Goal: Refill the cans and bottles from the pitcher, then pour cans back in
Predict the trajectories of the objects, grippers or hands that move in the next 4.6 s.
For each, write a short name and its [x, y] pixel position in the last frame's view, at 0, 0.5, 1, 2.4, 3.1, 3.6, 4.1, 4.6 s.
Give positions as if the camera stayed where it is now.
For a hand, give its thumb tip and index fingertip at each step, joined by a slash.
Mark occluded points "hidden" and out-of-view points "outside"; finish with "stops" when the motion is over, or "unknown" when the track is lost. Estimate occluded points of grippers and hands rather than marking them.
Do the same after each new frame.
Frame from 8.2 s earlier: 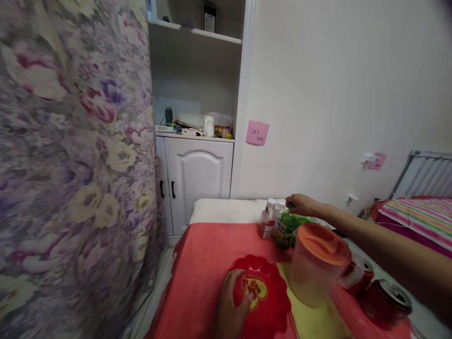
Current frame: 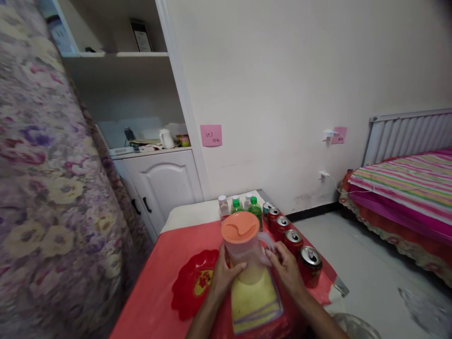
translucent plastic pitcher: [245, 252] [244, 257] [243, 257] [243, 257] [245, 256] [242, 260] stops
left hand: [246, 263]/[232, 236] [242, 269]/[237, 232] [238, 270]/[237, 233] [240, 225]/[247, 219] [230, 237]/[224, 220] unknown
right hand: [268, 251]/[269, 258] [259, 272]/[263, 279] [256, 276]/[258, 281] [247, 286]/[248, 290] [264, 269]/[261, 269] [266, 263]/[264, 263] [264, 256]/[261, 248] [268, 238]/[262, 230]

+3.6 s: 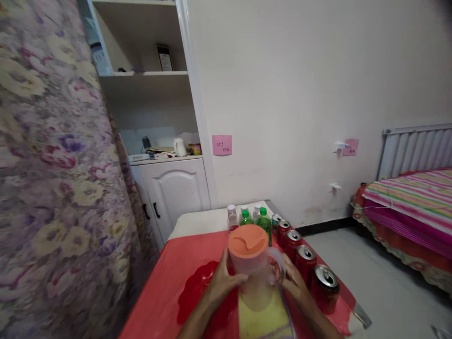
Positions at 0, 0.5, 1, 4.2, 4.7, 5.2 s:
orange pitcher lid: [248, 240] [250, 246] [250, 244] outside outside outside
right hand: [278, 278]/[276, 279] [276, 271]/[271, 262] [281, 251]/[275, 243] [279, 331]/[274, 330] [286, 271]/[286, 260] [280, 269]/[278, 269]

